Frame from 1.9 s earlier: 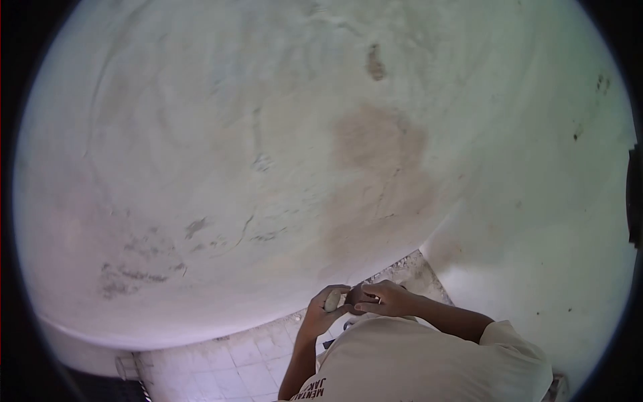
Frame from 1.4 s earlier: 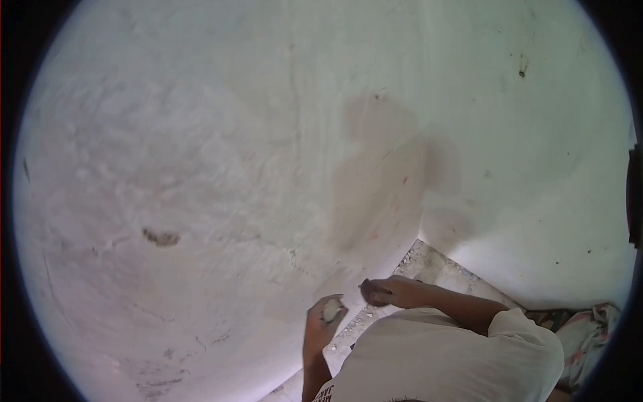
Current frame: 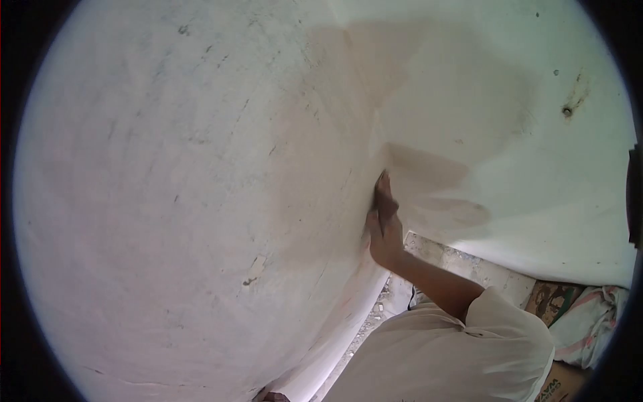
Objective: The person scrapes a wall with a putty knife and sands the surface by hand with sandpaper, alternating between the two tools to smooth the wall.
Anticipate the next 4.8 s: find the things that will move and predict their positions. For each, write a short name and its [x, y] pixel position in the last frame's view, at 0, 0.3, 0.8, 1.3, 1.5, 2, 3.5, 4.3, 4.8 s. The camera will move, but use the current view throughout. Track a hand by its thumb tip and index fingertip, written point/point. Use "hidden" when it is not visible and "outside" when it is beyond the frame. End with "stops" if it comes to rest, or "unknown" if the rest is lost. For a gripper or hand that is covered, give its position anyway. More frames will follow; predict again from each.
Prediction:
putty knife with pale handle: hidden hidden [275, 399] outside outside outside [379, 397] [435, 358] [425, 366]
folded brown sandpaper: [383, 199] [374, 209] [374, 214] [364, 246] [385, 200] [367, 242] [386, 388] [443, 345] [433, 349]
left hand: [279, 394]/[269, 392] [277, 395]/[268, 391] [275, 394]/[264, 387] [278, 395]/[265, 389] [277, 394]/[265, 389] [278, 395]/[267, 390] [392, 390]/[387, 391] [447, 350]/[436, 346] [431, 359]/[422, 357]
right hand: [374, 217]/[380, 186] [367, 230]/[370, 199] [365, 242]/[367, 212] [358, 263]/[360, 232] [371, 226]/[379, 196] [352, 261]/[366, 226] [413, 390]/[410, 385] [437, 347]/[415, 340] [431, 356]/[422, 353]

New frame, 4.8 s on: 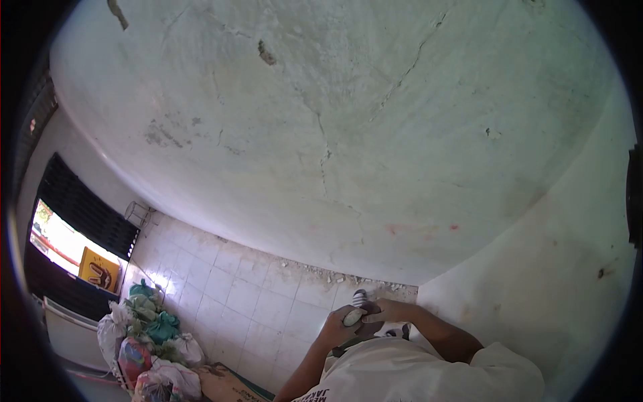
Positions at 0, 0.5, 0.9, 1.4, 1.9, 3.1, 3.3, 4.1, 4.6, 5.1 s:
putty knife with pale handle: [353, 319] [395, 238] [409, 248] [414, 240] [415, 240] [347, 304] [342, 311] [360, 286] [339, 256] [312, 186]
folded brown sandpaper: [372, 320] [447, 236] [496, 227] [498, 221] [488, 216] [370, 290] [363, 298] [381, 286] [399, 273] [484, 251]
left hand: [362, 322]/[363, 312] [400, 246]/[406, 239] [408, 257]/[414, 255] [420, 250]/[423, 248] [418, 256]/[424, 253] [359, 293]/[360, 291] [353, 298]/[350, 301] [379, 288]/[379, 282] [353, 264]/[358, 254] [327, 187]/[323, 178]
right hand: [365, 320]/[359, 314] [445, 241]/[439, 230] [488, 227]/[503, 222] [487, 219]/[506, 212] [474, 215]/[498, 210] [371, 301]/[365, 288] [364, 313]/[356, 302] [369, 298]/[382, 280] [390, 275]/[395, 266] [479, 249]/[483, 247]

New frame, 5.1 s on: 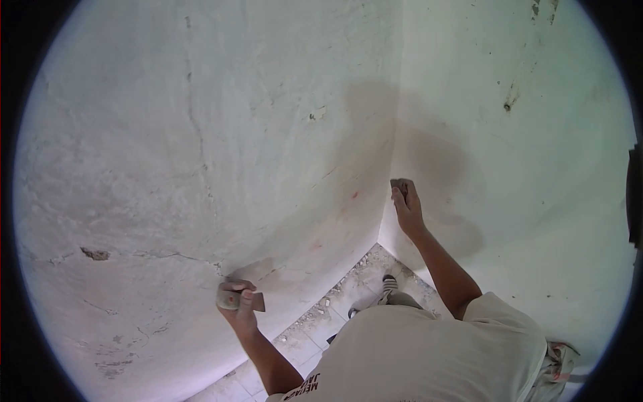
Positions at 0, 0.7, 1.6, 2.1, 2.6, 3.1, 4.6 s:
putty knife with pale handle: [240, 300] [247, 290] [249, 287] stops
folded brown sandpaper: [399, 187] [389, 154] [387, 155] [385, 153] [383, 156] [381, 158] [380, 163]
left hand: [250, 290]/[239, 285] [234, 283]/[227, 277] [237, 281]/[232, 274] stops
right hand: [394, 190]/[394, 185] [386, 162]/[387, 153] [382, 165]/[382, 160] [380, 166]/[380, 162] [379, 168]/[380, 161] [388, 156]/[388, 152] [375, 169]/[382, 157]

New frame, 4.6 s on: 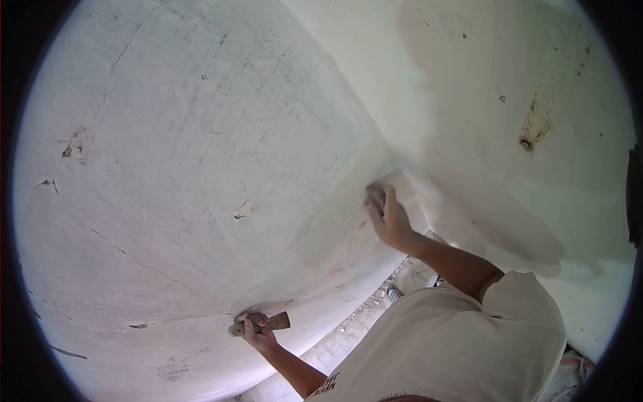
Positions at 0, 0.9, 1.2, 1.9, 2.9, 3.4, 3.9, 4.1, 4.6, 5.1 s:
putty knife with pale handle: [259, 325] [261, 325] [261, 326] [254, 330] [250, 340] [251, 339] [253, 337] [254, 336] [255, 331] [256, 329]
folded brown sandpaper: [376, 195] [395, 175] [394, 178] [378, 193] [356, 220] [351, 223] [372, 205] [381, 188] [382, 186] [371, 198]
left hand: [245, 321]/[244, 315] [244, 321]/[245, 315] [246, 322]/[247, 315] [254, 330]/[256, 321] [261, 339]/[262, 329] [265, 339]/[263, 329] [265, 337]/[266, 327] [266, 336]/[265, 326] [264, 329]/[262, 320] [264, 326]/[263, 319]
right hand: [370, 204]/[378, 187] [390, 185]/[391, 169] [391, 189]/[397, 172] [379, 203]/[384, 180] [355, 226]/[361, 210] [360, 223]/[358, 207] [368, 221]/[361, 202] [370, 209]/[366, 190] [382, 203]/[374, 183] [380, 204]/[376, 188]

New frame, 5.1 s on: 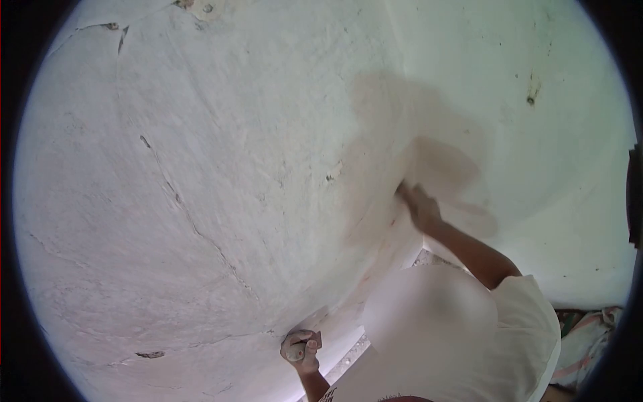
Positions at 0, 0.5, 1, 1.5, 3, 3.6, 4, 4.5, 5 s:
putty knife with pale handle: [301, 348] [331, 332] [369, 295] [396, 282] [318, 323] stops
folded brown sandpaper: [403, 192] [362, 293] [397, 284] [419, 260] [413, 171] [399, 203] [410, 180] [403, 188] [400, 190]
left hand: [314, 341]/[307, 334] [349, 329]/[341, 319] [391, 288]/[379, 277] [411, 270]/[401, 262] [312, 311]/[297, 301] stops
right hand: [412, 196]/[406, 182] [369, 300]/[362, 282] [400, 296]/[392, 275] [437, 259]/[423, 250] [414, 189]/[407, 174] [409, 211]/[395, 197] [409, 203]/[402, 184] stops

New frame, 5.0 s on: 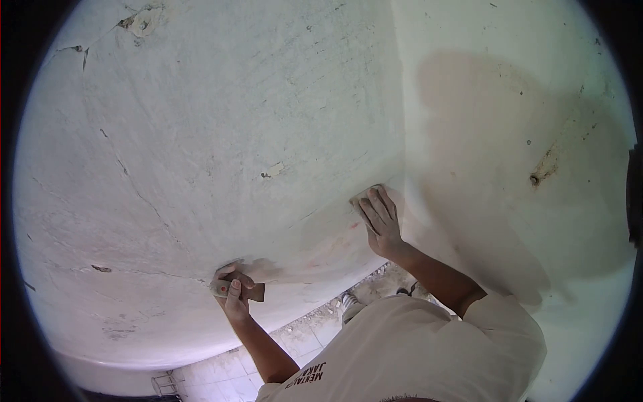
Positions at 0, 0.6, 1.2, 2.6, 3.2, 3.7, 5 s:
folded brown sandpaper: [368, 200] [378, 182] [368, 182] [376, 197] [391, 186] [381, 192] [385, 188]
right hand: [374, 216]/[367, 195] [374, 202]/[371, 181] [367, 207]/[360, 181] [373, 219]/[368, 198] [390, 206]/[387, 185] [377, 214]/[377, 192] [381, 208]/[380, 189]

